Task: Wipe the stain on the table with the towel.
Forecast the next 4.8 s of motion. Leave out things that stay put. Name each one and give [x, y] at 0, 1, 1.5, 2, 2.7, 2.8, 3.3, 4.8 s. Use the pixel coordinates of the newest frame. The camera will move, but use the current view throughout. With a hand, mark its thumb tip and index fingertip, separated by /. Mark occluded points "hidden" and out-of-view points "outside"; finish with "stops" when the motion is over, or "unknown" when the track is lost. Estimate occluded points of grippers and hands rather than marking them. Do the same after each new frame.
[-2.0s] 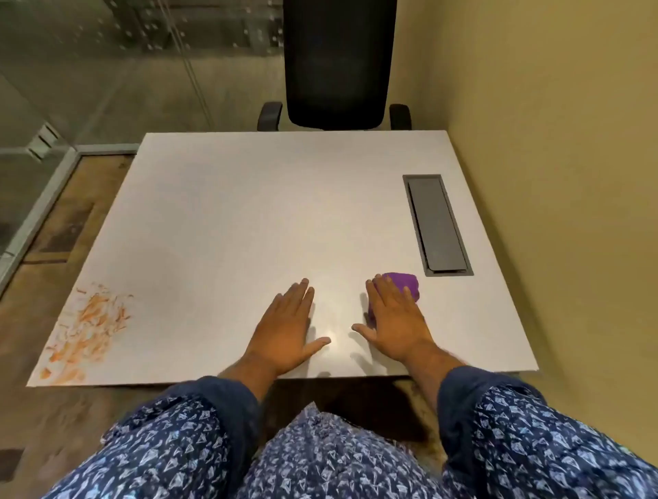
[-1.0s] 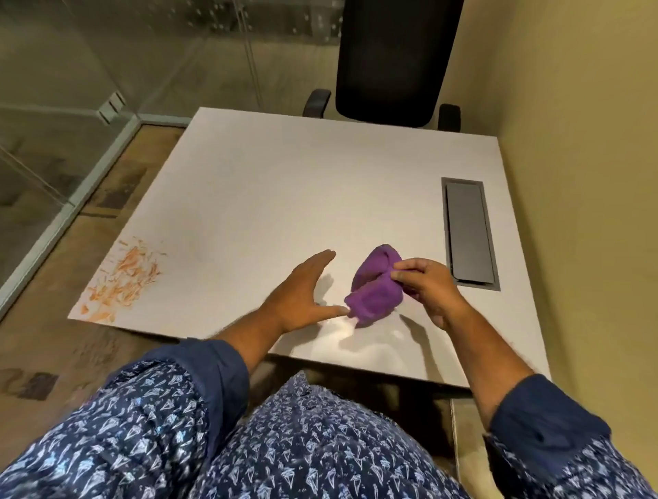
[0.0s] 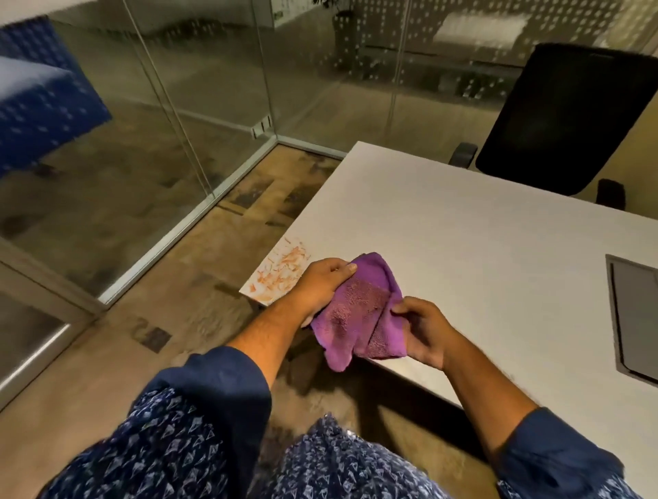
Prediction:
purple towel: [360, 311] [321, 257] [348, 259] [337, 270] [330, 288] [325, 287] [289, 267] [279, 244]
left hand: [354, 266]/[359, 274] [265, 233]/[265, 229] [297, 220]/[301, 219] [310, 229]/[326, 226] [309, 234]/[329, 233] [310, 233]/[328, 233] [310, 230]/[327, 231] [315, 221]/[325, 222]
right hand: [382, 312]/[365, 307] [341, 249]/[331, 250] [358, 259]/[352, 259] [344, 277]/[337, 275] [309, 281]/[329, 286] [307, 279]/[326, 284] [270, 260]/[291, 263] [273, 239]/[292, 242]

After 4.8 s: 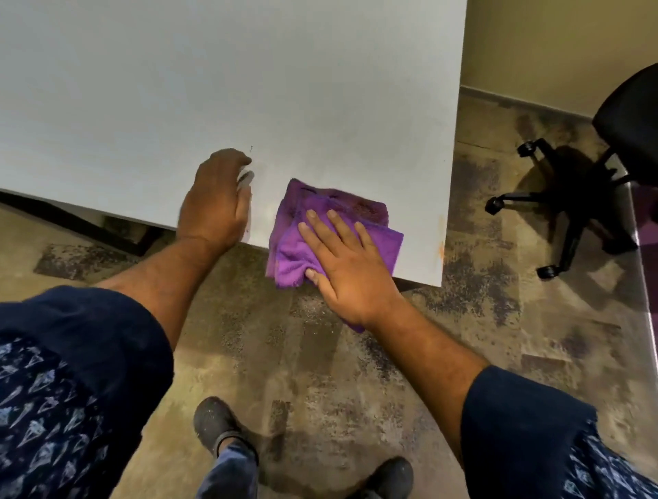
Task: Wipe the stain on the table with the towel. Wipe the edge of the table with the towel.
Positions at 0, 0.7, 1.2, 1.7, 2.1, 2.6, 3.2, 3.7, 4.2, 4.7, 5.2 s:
purple towel: [331, 239] [338, 179] [312, 250] [280, 160] [290, 225] [416, 248] [426, 199] [460, 229] [473, 268] [465, 239] [446, 161]
left hand: [244, 184]/[243, 164] [217, 193]/[222, 171] [197, 187]/[205, 166] [191, 183]/[186, 142] [196, 186]/[201, 160] [347, 225]/[350, 196] [350, 217]/[353, 186] [350, 216]/[356, 186] [425, 173]/[422, 151] [439, 177]/[438, 145] [426, 170]/[430, 146]
right hand: [310, 266]/[309, 223] [305, 182]/[323, 152] [294, 256]/[293, 242] [247, 176]/[251, 148] [289, 260]/[271, 229] [389, 269]/[418, 241] [436, 199]/[463, 187] [486, 234]/[474, 221] [503, 279]/[480, 264] [484, 250]/[468, 227] [453, 176]/[444, 157]

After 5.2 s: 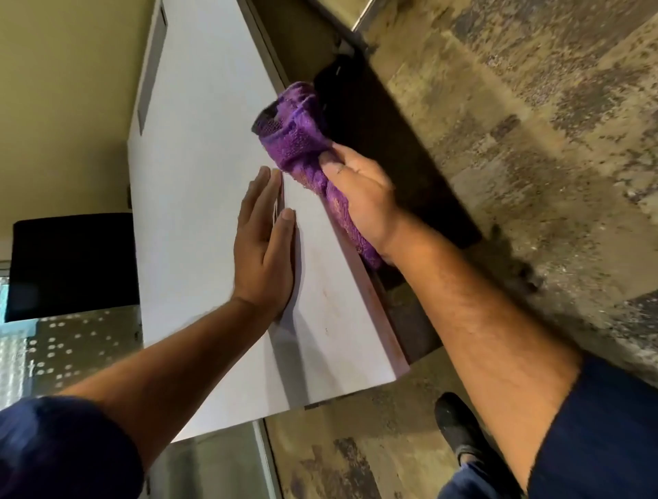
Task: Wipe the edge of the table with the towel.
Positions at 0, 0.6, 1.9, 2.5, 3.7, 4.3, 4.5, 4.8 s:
purple towel: [308, 159] [339, 242] [325, 209] [492, 416] [465, 431] [309, 409] [278, 446] [354, 488]
left hand: [286, 210]/[275, 175] [293, 209]/[278, 175] [307, 270]/[293, 230] [297, 377]/[312, 322] [287, 361]/[311, 331] [288, 352]/[313, 350] [257, 362]/[265, 351] [239, 370]/[247, 340]
right hand: [328, 164]/[311, 151] [378, 284]/[352, 250] [355, 230]/[331, 215] [543, 468]/[513, 395] [460, 448]/[461, 394] [290, 423]/[303, 399] [286, 456]/[283, 437] outside/[364, 498]

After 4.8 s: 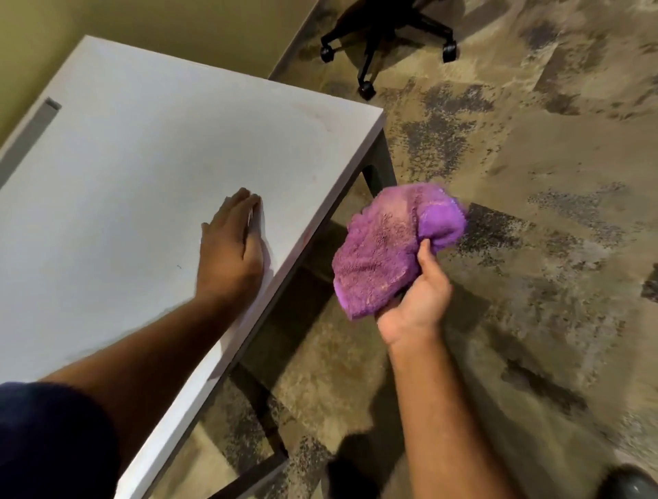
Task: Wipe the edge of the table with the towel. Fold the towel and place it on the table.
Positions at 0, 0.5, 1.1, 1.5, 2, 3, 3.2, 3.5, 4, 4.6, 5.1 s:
purple towel: [393, 245] [316, 252] [418, 307] [432, 321] [389, 33] [319, 129] [282, 78] outside [246, 74] outside outside
left hand: [253, 222]/[255, 192] [235, 215]/[232, 200] [244, 225]/[247, 210] [238, 211]/[225, 193] [248, 183]/[222, 180] [262, 242]/[255, 215] [281, 257]/[276, 229] [264, 176]/[259, 179] [273, 116]/[267, 125] outside outside
right hand: [418, 240]/[404, 222] [320, 258]/[304, 249] [453, 304]/[419, 284] [468, 304]/[421, 290] [393, 22]/[372, 0] [339, 110]/[347, 122] [273, 30]/[275, 62] outside [271, 77]/[279, 95] outside outside

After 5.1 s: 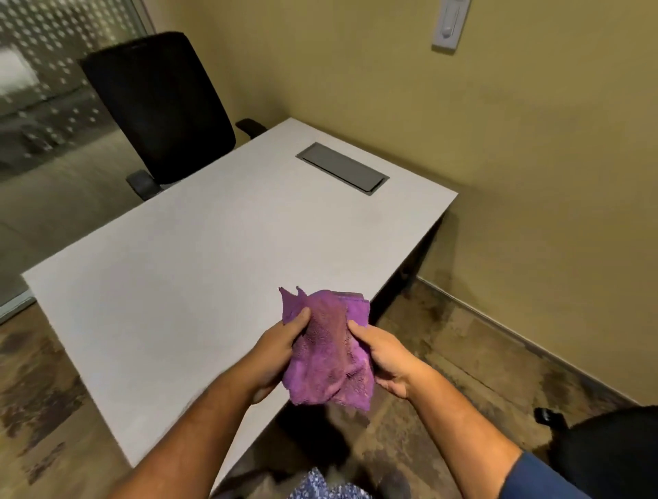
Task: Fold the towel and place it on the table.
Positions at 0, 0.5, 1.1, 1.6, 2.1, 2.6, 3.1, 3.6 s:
purple towel: [327, 348] [388, 291] [368, 208] [357, 167] [381, 154] [379, 166] [386, 191] [370, 201]
left hand: [313, 308]/[329, 316] [351, 262]/[369, 264] [344, 186]/[349, 183] [338, 166]/[314, 144] [342, 164]/[354, 166] [369, 166]/[365, 151] [385, 192]/[381, 187] [393, 214]/[379, 204]
right hand: [348, 322]/[333, 328] [417, 263]/[396, 269] [402, 188]/[386, 199] [382, 151]/[369, 145] [401, 128]/[391, 119] [395, 171]/[381, 165] [388, 196]/[379, 194] [386, 203]/[373, 192]

